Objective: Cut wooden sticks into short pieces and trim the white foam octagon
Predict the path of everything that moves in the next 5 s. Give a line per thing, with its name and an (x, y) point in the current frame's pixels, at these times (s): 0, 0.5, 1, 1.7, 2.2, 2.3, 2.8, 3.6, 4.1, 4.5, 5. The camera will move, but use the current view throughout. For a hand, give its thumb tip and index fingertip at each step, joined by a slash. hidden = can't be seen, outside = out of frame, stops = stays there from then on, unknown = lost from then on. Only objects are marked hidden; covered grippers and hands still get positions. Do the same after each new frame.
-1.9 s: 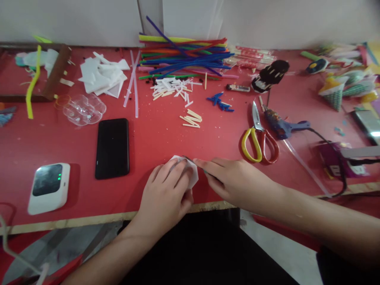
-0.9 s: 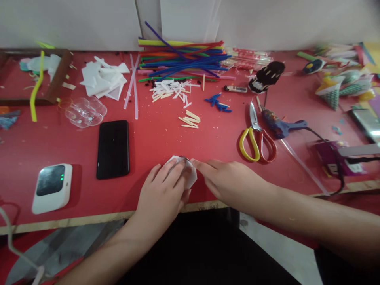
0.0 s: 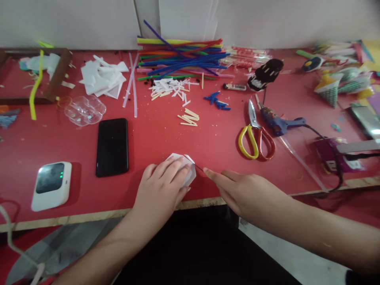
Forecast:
white foam octagon: (182, 169) (181, 171) (169, 166) (169, 101) (190, 117) (190, 117) (186, 120) (190, 115) stops
black and green utility knife: (224, 186) (243, 170) (227, 157) (236, 164) stops
left hand: (184, 183)/(190, 166) (194, 192)/(173, 150) (179, 180)/(159, 151) (181, 118)/(145, 79) (176, 113)/(169, 112) (176, 112)/(169, 109) (169, 110)/(167, 107) (171, 115)/(168, 110) stops
right hand: (225, 187)/(205, 171) (232, 162)/(225, 147) (197, 161)/(196, 159) (191, 70)/(179, 100) (203, 116)/(201, 116) (206, 113)/(200, 115) (202, 121)/(204, 130) (211, 108)/(210, 128) (212, 108)/(210, 124) stops

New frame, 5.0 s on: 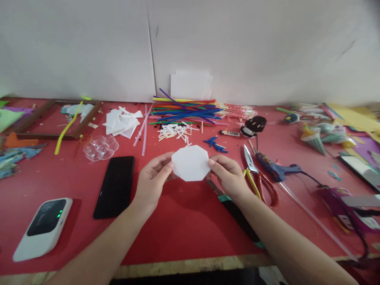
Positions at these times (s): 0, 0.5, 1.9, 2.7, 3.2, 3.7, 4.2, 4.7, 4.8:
white foam octagon: (191, 163) (190, 163) (191, 159) (185, 168) (182, 181) (182, 183) (186, 176) (187, 173) (187, 173)
left hand: (174, 162)/(173, 155) (173, 162)/(172, 155) (172, 161)/(172, 155) (181, 168)/(174, 150) (180, 177)/(180, 158) (187, 178)/(183, 161) (187, 175)/(178, 159) (191, 189)/(185, 157) (189, 189)/(186, 157)
right hand: (208, 160)/(208, 170) (209, 159)/(207, 169) (208, 160)/(205, 159) (195, 184)/(200, 184) (200, 172)/(195, 170) (198, 177)/(195, 179) (197, 182)/(196, 182) (199, 186)/(197, 186) (199, 188)/(196, 188)

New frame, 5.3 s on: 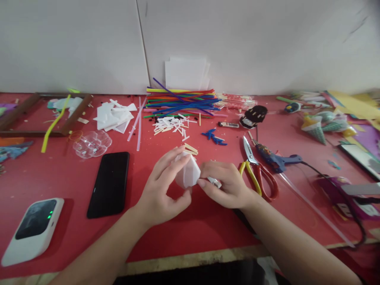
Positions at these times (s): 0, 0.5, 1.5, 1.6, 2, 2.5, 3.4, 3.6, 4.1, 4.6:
white foam octagon: (187, 171) (186, 170) (176, 201) (176, 201) (184, 206) (183, 208) (176, 196) (176, 196) (170, 193) (178, 199)
black and green utility knife: (237, 211) (237, 211) (237, 211) (233, 205) (237, 212) (225, 216) (226, 225) (228, 217) (223, 232) (217, 213)
left hand: (185, 186)/(191, 157) (188, 182)/(184, 155) (172, 212)/(164, 188) (176, 223)/(170, 193) (180, 226)/(181, 204) (191, 231)/(181, 205) (192, 222)/(182, 201) (190, 222)/(187, 199) (180, 218)/(174, 204) (181, 216)/(185, 200)
right hand: (200, 182)/(201, 188) (197, 177)/(201, 182) (211, 193)/(213, 182) (217, 201)/(216, 182) (231, 206)/(217, 192) (219, 214)/(203, 193) (219, 224)/(200, 202) (222, 216)/(204, 196) (217, 229)/(197, 207) (212, 206)/(197, 188)

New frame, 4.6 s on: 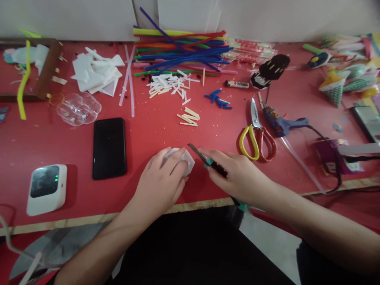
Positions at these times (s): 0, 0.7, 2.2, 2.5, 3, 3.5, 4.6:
black and green utility knife: (221, 172) (217, 176) (212, 177) (212, 177) (215, 179) (222, 185) (226, 180)
thin tapered white foam sliver: hidden hidden hidden hidden hidden (191, 153) (198, 157)
left hand: (183, 176)/(186, 163) (185, 174)/(189, 158) (186, 174)/(188, 155) (186, 174)/(187, 155) (186, 173)/(187, 157) (187, 172)/(188, 157) (183, 178)/(181, 158)
right hand: (213, 167)/(198, 152) (209, 171)/(195, 156) (206, 172)/(192, 154) (206, 172)/(192, 155) (209, 174)/(195, 161) (217, 184)/(201, 168) (217, 173)/(204, 156)

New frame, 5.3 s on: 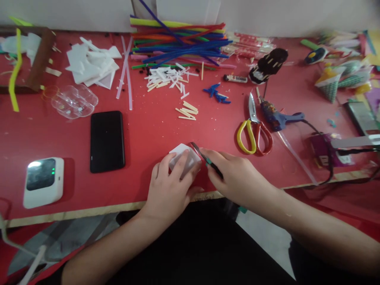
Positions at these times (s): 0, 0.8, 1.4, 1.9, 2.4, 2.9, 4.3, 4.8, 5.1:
white foam octagon: (185, 161) (171, 159) (178, 160) stops
black and green utility knife: (218, 172) (223, 175) (211, 174) (211, 174) (210, 175) (210, 174) (212, 178) (216, 185) (220, 189)
left hand: (196, 185)/(198, 164) (179, 174)/(181, 158) (182, 172)/(188, 159) stops
right hand: (212, 166)/(201, 151) (216, 170)/(204, 153) (204, 169)/(192, 152) (204, 170)/(192, 154) (204, 169)/(191, 154) (203, 168)/(190, 155) (207, 177)/(194, 161) (212, 182)/(197, 163) (215, 187)/(200, 168)

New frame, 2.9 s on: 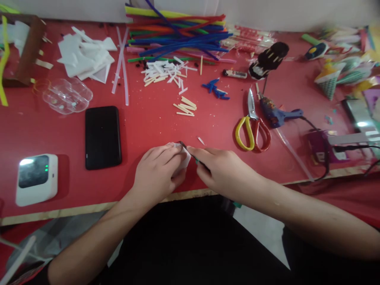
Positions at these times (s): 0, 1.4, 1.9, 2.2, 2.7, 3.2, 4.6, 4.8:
white foam octagon: (176, 158) (176, 159) (175, 158) (175, 159) (173, 163) (174, 165) (183, 165) (181, 165)
black and green utility knife: (208, 170) (210, 175) (214, 181) (218, 186) (226, 189) (234, 165) (219, 172) (219, 173)
short white foam sliver: hidden hidden hidden hidden (197, 151) (209, 134) stops
left hand: (183, 167)/(186, 155) (184, 166)/(186, 156) (183, 166)/(187, 155) (182, 166)/(187, 154) (181, 174)/(182, 155) (172, 181)/(181, 159) (190, 176)/(191, 159) (189, 176)/(192, 161)
right hand: (201, 164)/(188, 152) (205, 174)/(192, 158) (210, 178)/(195, 159) (213, 183)/(198, 165) (221, 183)/(207, 164) (227, 163)/(217, 146) (210, 169)/(194, 156) (210, 169)/(194, 156)

